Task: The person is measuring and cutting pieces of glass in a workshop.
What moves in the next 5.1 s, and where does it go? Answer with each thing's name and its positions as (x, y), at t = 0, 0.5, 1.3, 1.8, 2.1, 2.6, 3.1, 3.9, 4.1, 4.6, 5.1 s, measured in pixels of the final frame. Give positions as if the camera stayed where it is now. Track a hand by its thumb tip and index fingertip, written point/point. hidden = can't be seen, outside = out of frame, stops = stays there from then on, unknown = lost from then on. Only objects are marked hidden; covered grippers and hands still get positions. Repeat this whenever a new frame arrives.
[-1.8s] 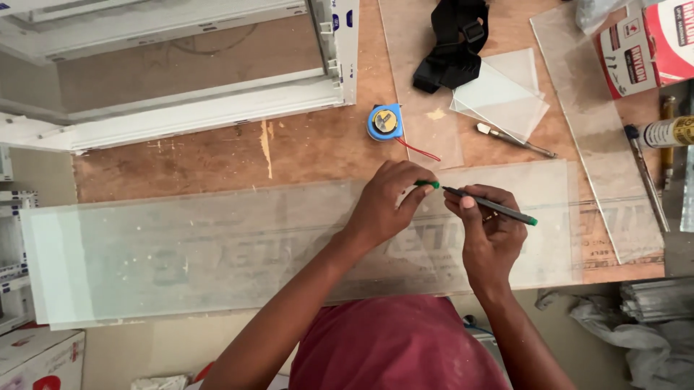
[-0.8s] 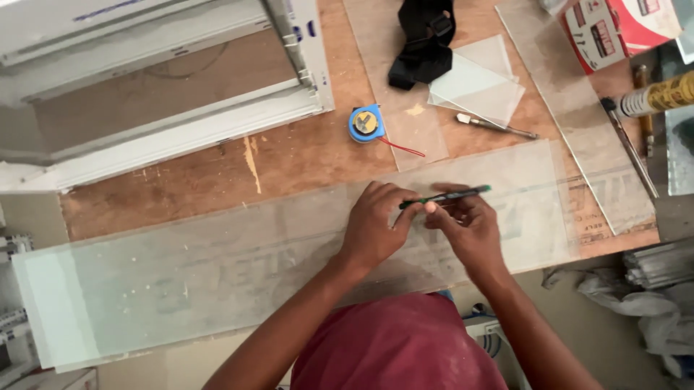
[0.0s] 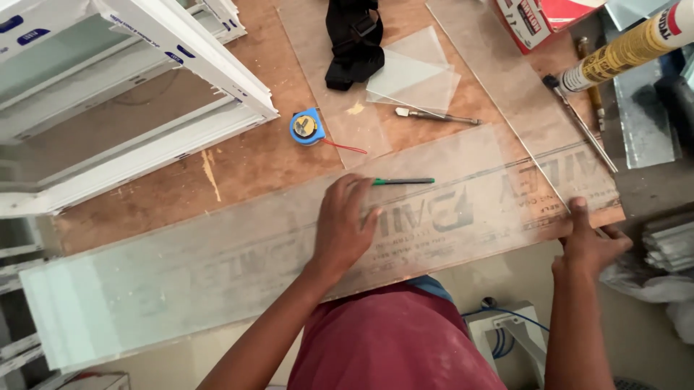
narrow patterned glass strip: (526, 108) (543, 128) (494, 202) (336, 279) (247, 314) (247, 292) stops
left hand: (378, 213)/(371, 181) (362, 253)/(346, 225) (363, 269)/(356, 241) (250, 273)/(235, 251) (240, 252)/(209, 224) (271, 292)/(244, 216) stops
right hand: (574, 201)/(605, 223) (604, 240)/(603, 240) (546, 334)/(539, 313) (386, 387)/(389, 368) (318, 380)/(322, 357) (303, 365)/(307, 343) (293, 325)/(307, 302) (292, 321)/(299, 302) stops

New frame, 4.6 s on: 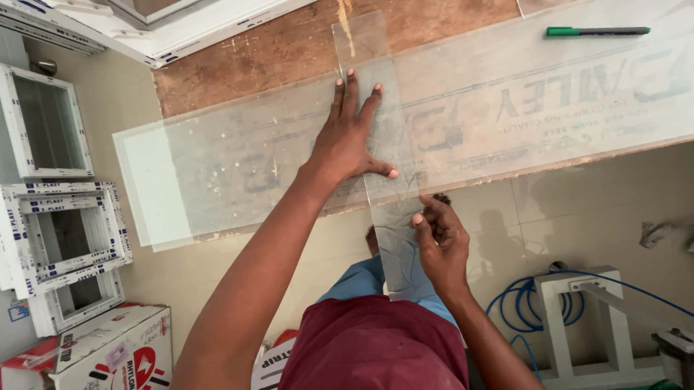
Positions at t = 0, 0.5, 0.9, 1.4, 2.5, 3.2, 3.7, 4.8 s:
right hand: (418, 216)/(421, 199) (418, 215)/(421, 198) (419, 216)/(422, 198) (419, 215)/(423, 199) (417, 216)/(422, 199) (419, 215)/(423, 198) (418, 215)/(422, 197) (653, 118)/(655, 106)

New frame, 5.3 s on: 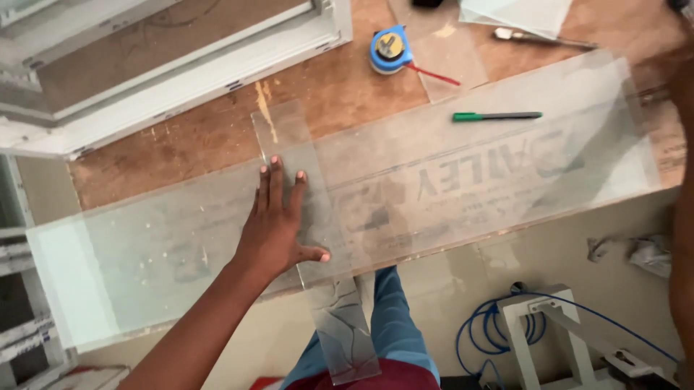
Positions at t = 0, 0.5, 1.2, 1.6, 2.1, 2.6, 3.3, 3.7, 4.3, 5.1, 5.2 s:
thin brush with black bristles: hidden hidden (320, 167) (329, 172) (331, 174) (343, 204) (614, 115) hidden hidden hidden hidden
metal glass cutter: (544, 40) (544, 40) (544, 40) (544, 40) (544, 40) (544, 40) (544, 40) (544, 40) (541, 41) (318, 186) (312, 185)
left hand: (326, 262)/(300, 170) (331, 251)/(299, 164) (326, 254)/(295, 166) (327, 255)/(295, 167) (327, 256)/(296, 169) (328, 255)/(297, 167) (323, 259)/(293, 170) (325, 258)/(295, 169) (326, 252)/(295, 165) stops

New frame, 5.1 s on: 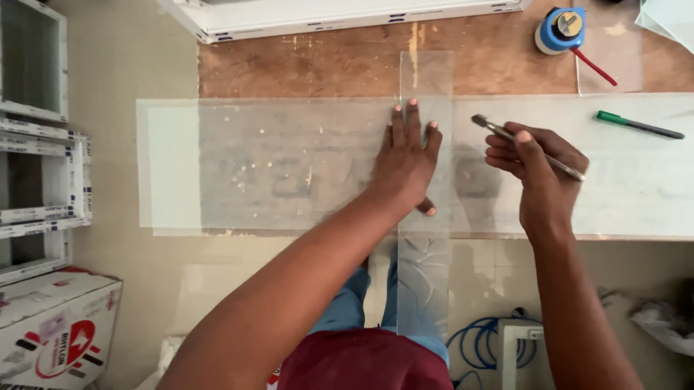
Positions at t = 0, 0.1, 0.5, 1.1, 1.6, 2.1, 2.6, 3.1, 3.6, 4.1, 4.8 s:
narrow patterned glass strip: (425, 195) (425, 195) (425, 195) (425, 195) (425, 195) (425, 195) (425, 195) (425, 195) (425, 195) (410, 195) (389, 193)
metal glass cutter: (528, 147) (519, 143) (490, 145) (479, 118) (476, 118) (477, 118) (471, 152) (470, 253) (470, 292) (430, 281) (408, 261)
left hand: (428, 215)/(431, 123) (426, 214)/(430, 124) (426, 209)/(433, 123) (426, 210)/(433, 122) (425, 211)/(433, 122) (426, 209)/(433, 122) (427, 209)/(435, 122) (430, 212)/(437, 122) (428, 213)/(437, 120) (414, 217)/(423, 118) (388, 217)/(404, 119)
right hand: (525, 133)/(511, 124) (515, 128)/(501, 123) (472, 141)/(475, 127) (462, 109)/(464, 107) (461, 109)/(462, 107) (462, 110)/(464, 106) (455, 142)/(460, 135) (457, 243)/(462, 229) (460, 286)/(462, 273) (380, 284)/(424, 273) (357, 268)/(401, 252)

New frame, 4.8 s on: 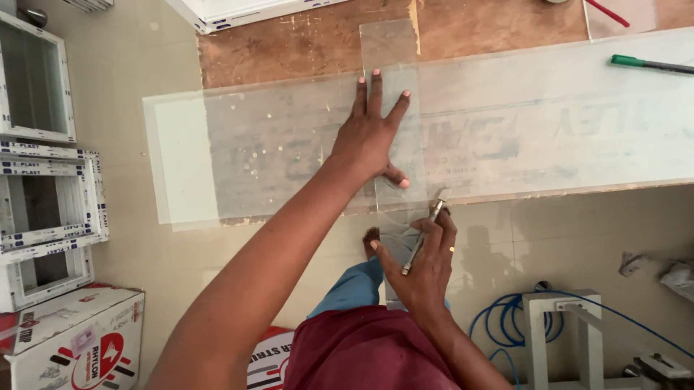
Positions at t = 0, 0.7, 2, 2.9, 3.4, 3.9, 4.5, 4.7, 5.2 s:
metal glass cutter: (425, 232) (423, 232) (423, 232) (421, 233) (420, 233) (539, 157) (550, 120) stops
right hand: (376, 245)/(418, 222) (377, 244)/(415, 222) (377, 244)/(415, 222) (374, 243)/(413, 224) (375, 244)/(413, 223) (526, 149)/(535, 144) outside outside (497, 106)/(489, 89)

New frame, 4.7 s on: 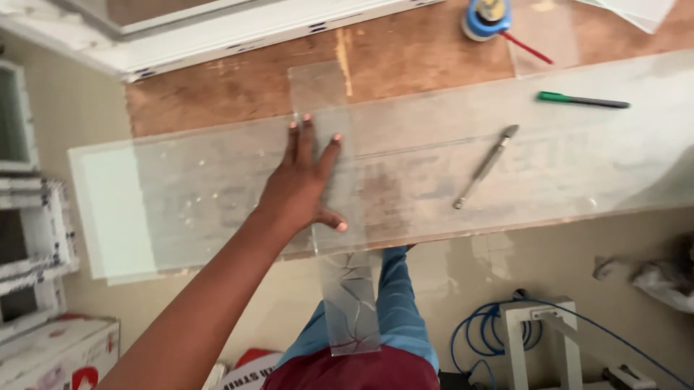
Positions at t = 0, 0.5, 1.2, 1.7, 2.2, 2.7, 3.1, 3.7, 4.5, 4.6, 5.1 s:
thin brush with black bristles: hidden (411, 133) (382, 129) (402, 243) (558, 115) (567, 106) stops
metal glass cutter: (486, 166) (486, 166) (486, 166) (486, 166) (486, 166) (481, 164) (459, 187) (370, 142) (354, 134) stops
right hand: (659, 118)/(679, 109) (429, 152)/(419, 135) (389, 154)/(376, 140) (414, 273)/(405, 258) (559, 152)/(558, 145) (482, 170)/(492, 149) (460, 171)/(465, 182) (357, 130)/(360, 125) (341, 125)/(345, 123) stops

